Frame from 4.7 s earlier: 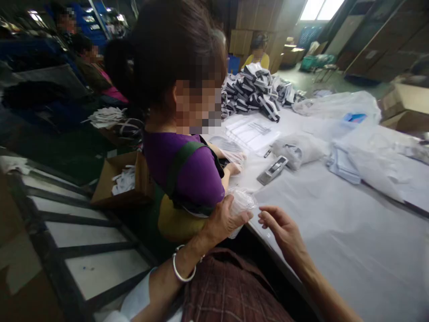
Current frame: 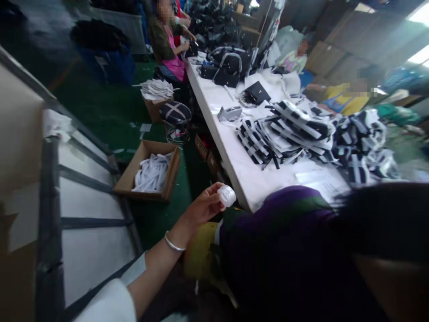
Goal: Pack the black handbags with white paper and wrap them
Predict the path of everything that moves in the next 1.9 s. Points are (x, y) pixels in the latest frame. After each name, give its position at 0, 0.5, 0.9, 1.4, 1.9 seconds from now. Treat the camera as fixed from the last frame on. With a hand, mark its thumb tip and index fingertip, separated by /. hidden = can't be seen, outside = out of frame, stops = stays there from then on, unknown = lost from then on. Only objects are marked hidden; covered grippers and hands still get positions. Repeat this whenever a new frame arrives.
clear tape roll: (227, 195) (180, 165) (166, 151) (191, 148) (213, 155)
left hand: (221, 198)/(224, 190) (179, 163)/(180, 162) (170, 152)/(167, 150) (190, 146)/(192, 149) (209, 155)/(211, 154)

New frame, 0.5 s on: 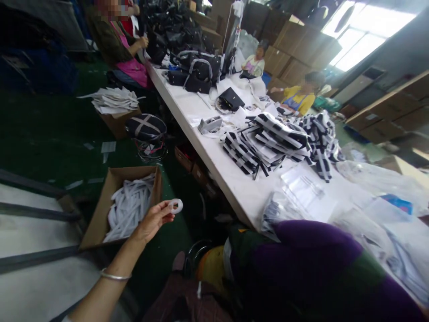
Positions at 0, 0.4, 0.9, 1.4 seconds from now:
clear tape roll: (176, 206) (151, 187) (184, 179) (208, 179)
left hand: (175, 206)/(174, 201) (156, 188)/(152, 186) (183, 179)/(184, 179) (203, 180)/(204, 177)

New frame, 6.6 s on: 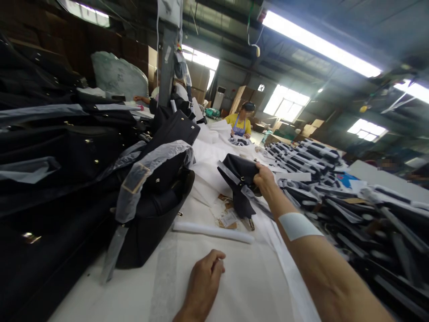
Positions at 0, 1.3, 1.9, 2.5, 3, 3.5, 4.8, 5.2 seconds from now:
black handbag with gold clasp: (241, 174) outside outside outside outside outside outside outside
right hand: (255, 159)/(254, 157) outside outside outside outside outside outside outside

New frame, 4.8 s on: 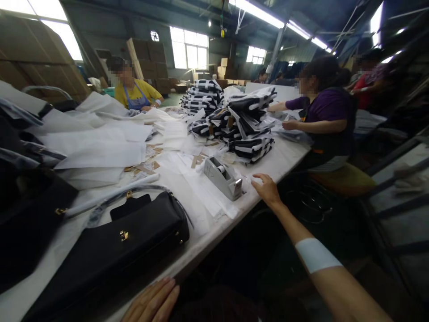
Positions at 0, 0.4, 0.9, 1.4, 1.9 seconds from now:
clear tape roll: (257, 181) (255, 180) (242, 225) (211, 249) (216, 229)
right hand: (254, 180)/(253, 176) (251, 184)/(252, 182) (239, 238)/(238, 226) (211, 266)/(211, 232) (212, 243)/(215, 216)

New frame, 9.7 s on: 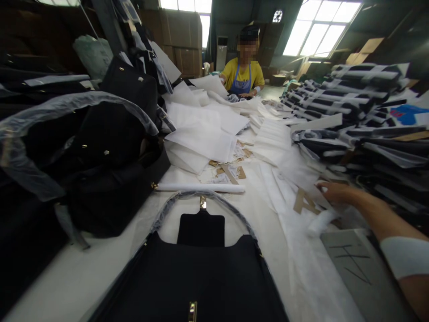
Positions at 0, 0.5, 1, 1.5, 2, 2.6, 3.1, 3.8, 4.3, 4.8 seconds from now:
nearly empty white tape roll: hidden hidden (410, 284) outside outside hidden hidden hidden hidden hidden

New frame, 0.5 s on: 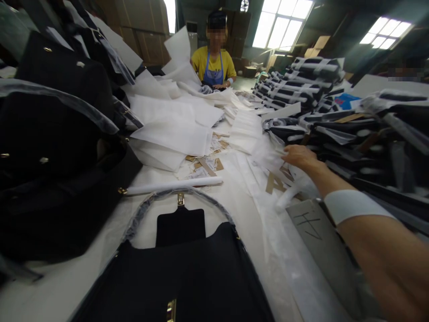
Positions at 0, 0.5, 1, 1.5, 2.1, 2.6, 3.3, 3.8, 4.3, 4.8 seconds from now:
nearly empty white tape roll: hidden (343, 234) (366, 266) outside hidden hidden hidden hidden outside hidden
black tape dispenser spool: hidden hidden hidden (402, 316) outside hidden outside outside outside outside
right hand: (280, 159)/(281, 155) (299, 168)/(300, 169) (352, 243)/(330, 222) outside/(366, 273) unknown

